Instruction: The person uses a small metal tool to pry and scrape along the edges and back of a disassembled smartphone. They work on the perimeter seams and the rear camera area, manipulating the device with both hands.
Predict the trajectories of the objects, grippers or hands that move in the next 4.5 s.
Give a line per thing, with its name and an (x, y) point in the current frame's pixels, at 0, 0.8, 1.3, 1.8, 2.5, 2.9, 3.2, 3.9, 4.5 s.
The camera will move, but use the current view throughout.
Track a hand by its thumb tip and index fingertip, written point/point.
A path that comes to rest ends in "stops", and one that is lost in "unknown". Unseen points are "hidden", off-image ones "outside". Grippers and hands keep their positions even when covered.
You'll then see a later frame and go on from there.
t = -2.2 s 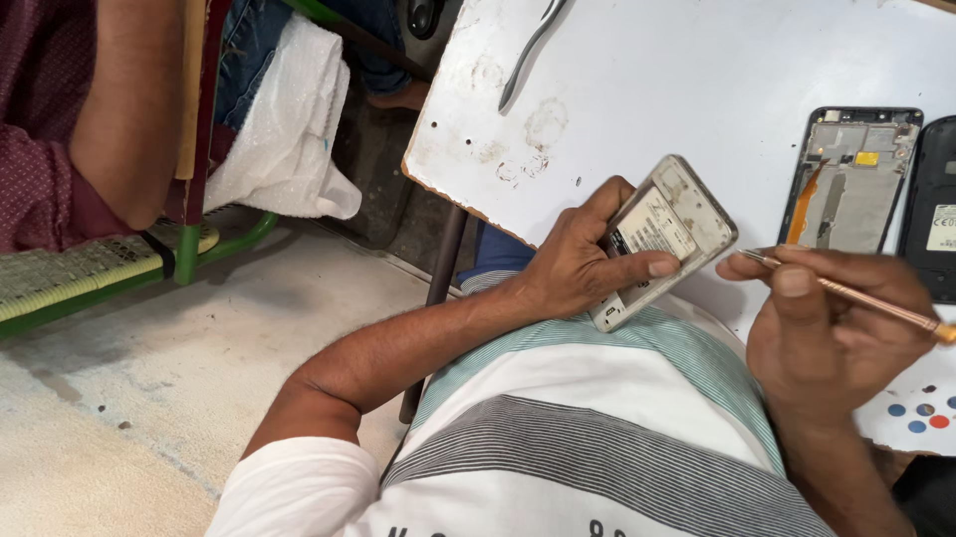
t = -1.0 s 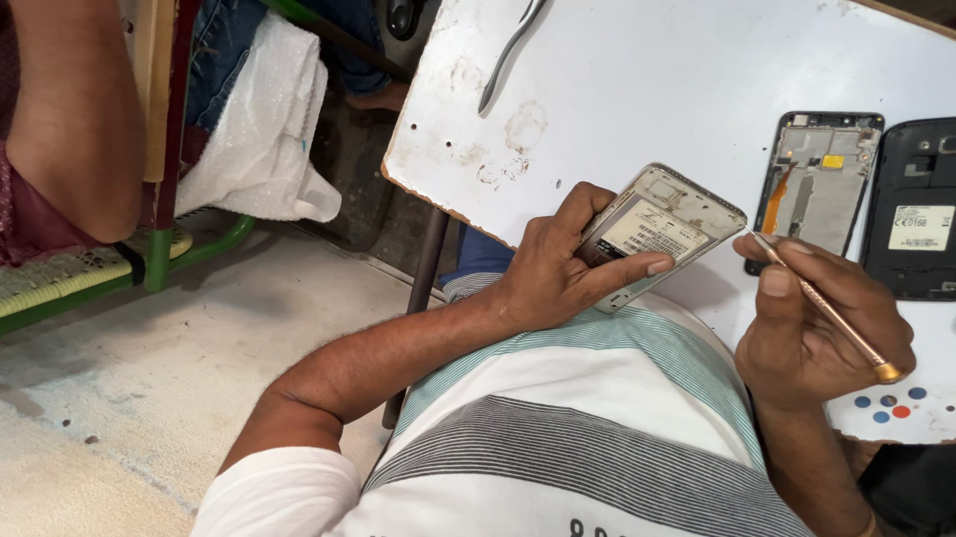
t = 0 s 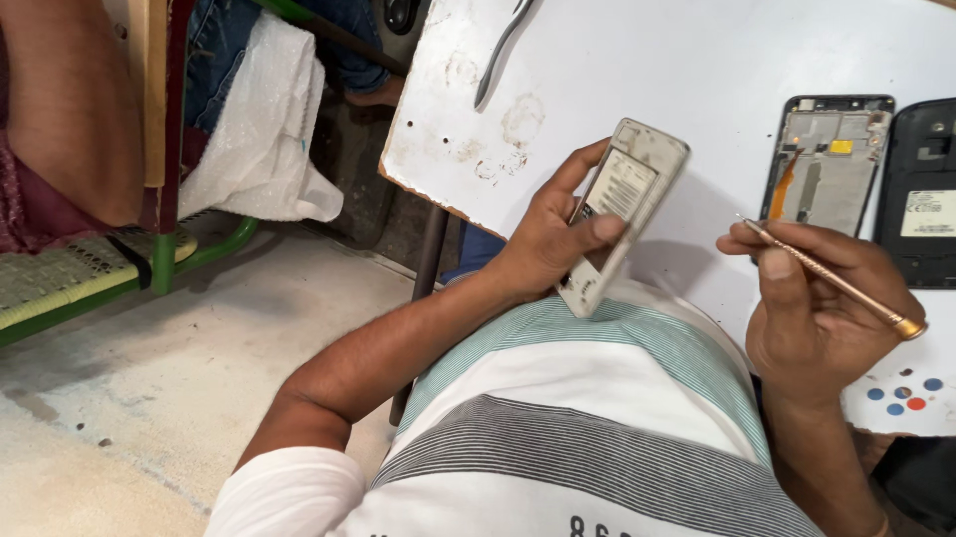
silver smartphone with black screen: (624, 212) (628, 257) (634, 249) (637, 256) (639, 250) (639, 243) (633, 248) (626, 173) (671, 250)
copper-colored precision screwdriver: (829, 277) (794, 333) (784, 325) (805, 280) (773, 313) (750, 317) (788, 288) (752, 285) (771, 281)
left hand: (625, 222)/(620, 142) (593, 329)/(672, 212) (619, 324)/(654, 188) (626, 328)/(675, 201) (630, 308)/(667, 204) (643, 305)/(652, 184) (634, 309)/(651, 190) (627, 177)/(654, 135) (644, 251)/(661, 225)
right hand: (770, 247)/(771, 227) (743, 292)/(754, 284) (734, 285)/(745, 270) (767, 263)/(751, 261) (728, 282)/(735, 264) (711, 269)/(727, 256) (732, 258)/(736, 254) (703, 259)/(704, 251) (710, 264)/(739, 238)

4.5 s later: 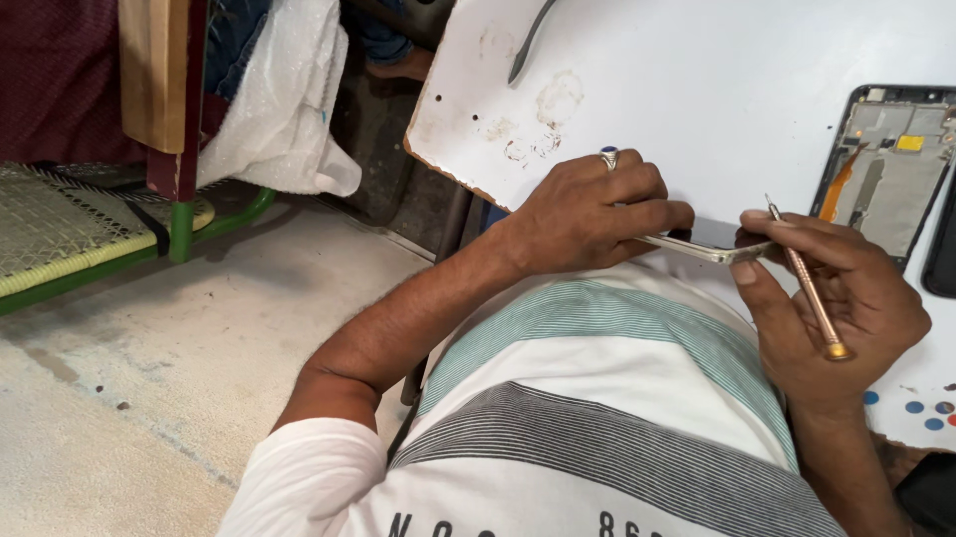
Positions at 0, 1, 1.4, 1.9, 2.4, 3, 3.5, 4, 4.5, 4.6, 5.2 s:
silver smartphone with black screen: (699, 242) (684, 242) (682, 249) (683, 242) (687, 206) (696, 205) (731, 210) (675, 178) (676, 187) (676, 185) (679, 199)
copper-colored precision screwdriver: (807, 279) (781, 291) (774, 295) (777, 289) (795, 243) (811, 243) (784, 275) (830, 268) (804, 249) (802, 253) (811, 272)
left hand: (668, 243)/(690, 216) (640, 270)/(701, 216) (651, 275)/(695, 221) (666, 296)/(694, 192) (684, 274)/(693, 147) (685, 265)/(688, 143) (685, 282)/(718, 153) (694, 240)/(660, 129) (691, 251)/(666, 140) (691, 252)/(669, 141) (693, 264)/(679, 148)
right hand: (741, 258)/(776, 233) (697, 271)/(759, 249) (673, 279)/(751, 259) (672, 285)/(753, 254) (728, 231)/(776, 206) (745, 238)/(798, 190) (695, 243)/(742, 200) (781, 221)/(777, 223) (797, 220)/(784, 203) (795, 225)/(780, 212) (802, 244)/(789, 231)

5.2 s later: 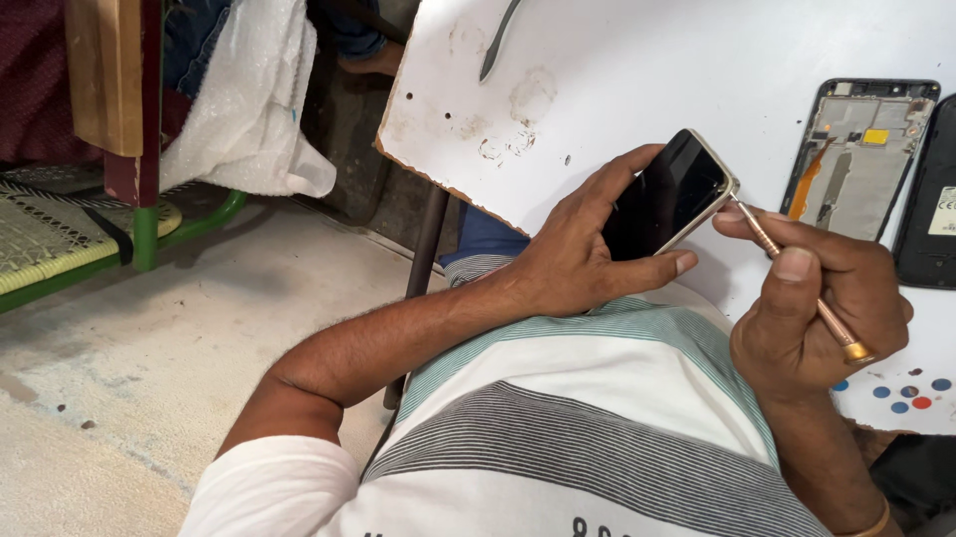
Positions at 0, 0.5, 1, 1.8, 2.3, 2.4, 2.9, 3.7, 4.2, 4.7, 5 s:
silver smartphone with black screen: (665, 201) (653, 204) (649, 211) (664, 223) (678, 245) (669, 248) (661, 226) (661, 245) (662, 225) (655, 261) (664, 247)
copper-colored precision screwdriver: (798, 276) (766, 287) (779, 289) (835, 266) (826, 240) (805, 240) (819, 275) (828, 236) (818, 262) (826, 248) (818, 266)
left hand: (680, 267)/(664, 149) (666, 272)/(643, 146) (666, 286)/(630, 154) (673, 294)/(651, 164) (677, 315)/(679, 191) (671, 317)/(668, 197) (660, 291)/(657, 187) (653, 312)/(664, 205) (647, 286)/(659, 190) (629, 321)/(665, 223) (630, 308)/(662, 215)
right hand: (789, 248)/(775, 234) (750, 250)/(745, 239) (758, 246)/(737, 244) (761, 233)/(747, 235) (760, 232)/(752, 260) (751, 243)/(757, 270) (765, 237)/(756, 236) (771, 225)/(762, 253) (782, 234)/(750, 237) (778, 239)/(755, 265) (771, 245)/(746, 255)

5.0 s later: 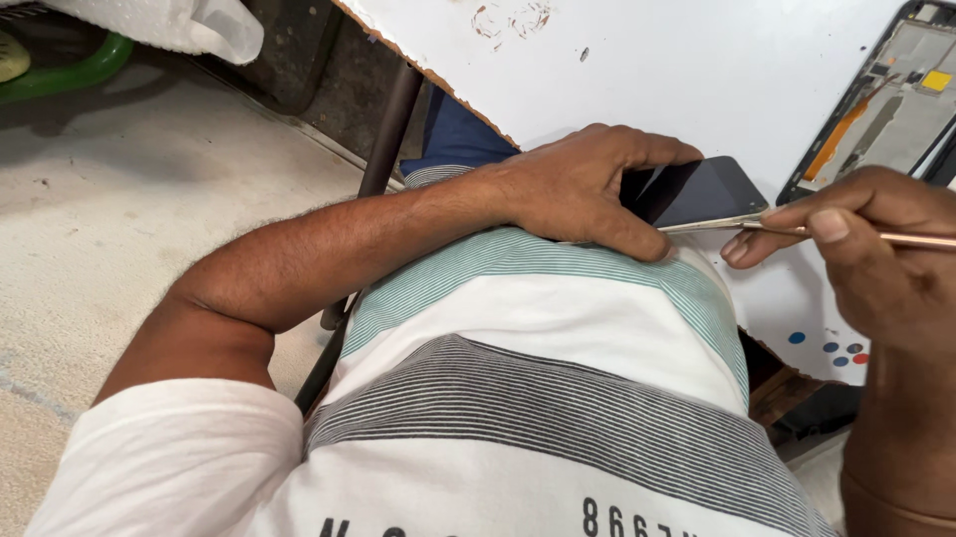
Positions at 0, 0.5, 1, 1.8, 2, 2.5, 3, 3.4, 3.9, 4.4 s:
silver smartphone with black screen: (687, 198) (685, 196) (679, 202) (673, 182) (673, 179) (687, 133) (708, 45) (702, 48) (714, 69) (695, 72)
copper-colored precision screwdriver: (863, 234) (862, 239) (831, 240) (844, 228) (838, 234) (713, 260) (775, 237) (695, 166) hidden hidden
left hand: (646, 265)/(680, 162) (649, 263)/(683, 164) (642, 271)/(682, 167) (711, 181)/(694, 150) (717, 189)/(704, 141) (730, 139)/(721, 57) (740, 103)/outside (741, 57)/outside (747, 94)/outside (729, 82)/outside
right hand: (826, 206)/(783, 215) (821, 219)/(776, 222) (772, 223)/(751, 235) (797, 200)/(753, 210) (785, 209)/(745, 219) (669, 227)/(669, 215) (717, 199)/(710, 207) (710, 234)/(709, 178) (700, 157)/(689, 132) (709, 141)/(724, 88)

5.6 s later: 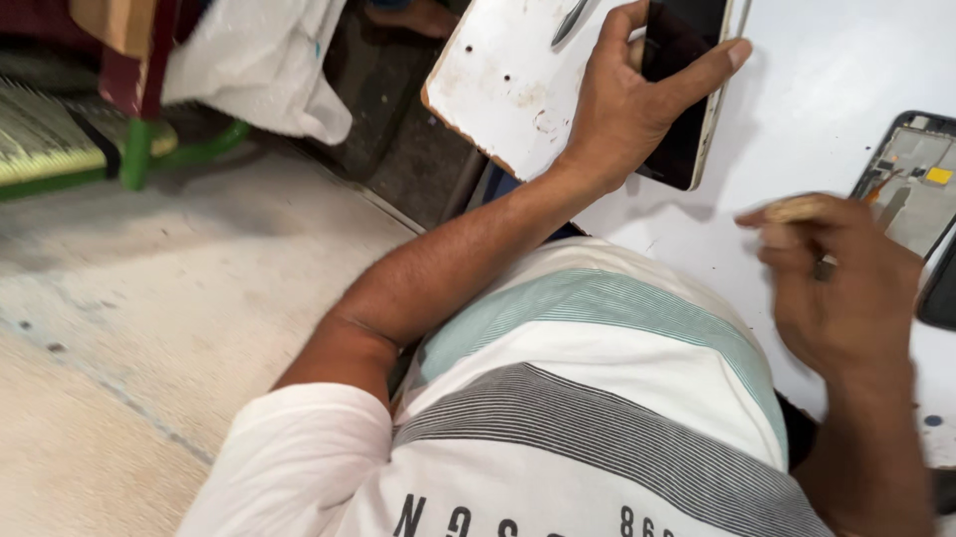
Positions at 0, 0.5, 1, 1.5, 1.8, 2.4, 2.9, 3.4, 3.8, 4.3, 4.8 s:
silver smartphone with black screen: (687, 82) (667, 78) (669, 78) (671, 82) (671, 81) (663, 80) (662, 71) (667, 68) (685, 78) (694, 61) (703, 54)
copper-colored precision screwdriver: (792, 212) (801, 208) (773, 205) (767, 211) (718, 230) (740, 231) (755, 229) (775, 207) (812, 171) (797, 177) (814, 178)
left hand: (739, 63)/(677, 18) (711, 65)/outside (720, 66)/outside (720, 70)/outside (725, 74)/(671, 4) (721, 68)/outside (713, 54)/(662, 15) (710, 54)/(662, 1) (723, 65)/(672, 13) (729, 24)/outside (738, 34)/outside
right hand: (762, 216)/(773, 206) (779, 207)/(813, 199) (743, 196)/(788, 191) (745, 197)/(784, 194) (694, 190)/(715, 196) (715, 208)/(737, 206) (741, 223)/(769, 220) (752, 195)/(748, 165) (809, 189)/(816, 161) (786, 224)/(807, 173) (802, 200)/(819, 156)

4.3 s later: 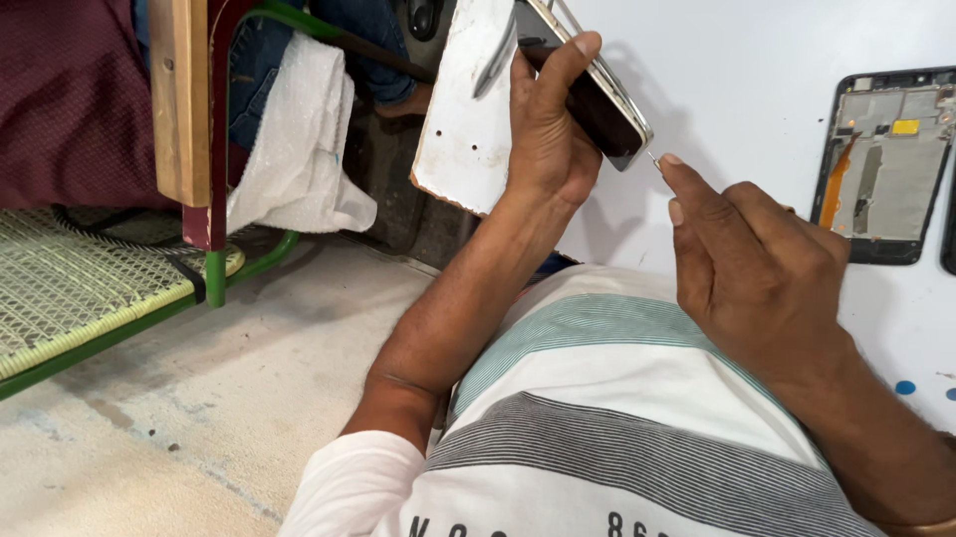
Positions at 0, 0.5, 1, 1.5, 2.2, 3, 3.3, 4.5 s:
silver smartphone with black screen: (584, 82) (586, 75) (599, 60) (599, 66) (642, 72) (658, 74) (671, 95) (684, 180)
copper-colored precision screwdriver: (659, 166) (681, 161) (717, 130) (719, 150) (731, 155) (712, 251) (809, 181) (773, 170)
left hand: (587, 50)/(570, 30) (596, 56)/(541, 12) (635, 46)/(536, 12) (627, 55)/(535, 16) (688, 85)/(632, 28) (703, 107)/(635, 21) (717, 147)/(635, 19) (703, 255)/(675, 108)
right hand: (678, 206)/(667, 160) (689, 181)/(684, 141) (723, 161)/(726, 119) (719, 166)/(718, 120) (734, 170)/(728, 134) (733, 294)/(694, 275) (743, 209)/(758, 172) (736, 174)/(761, 168)

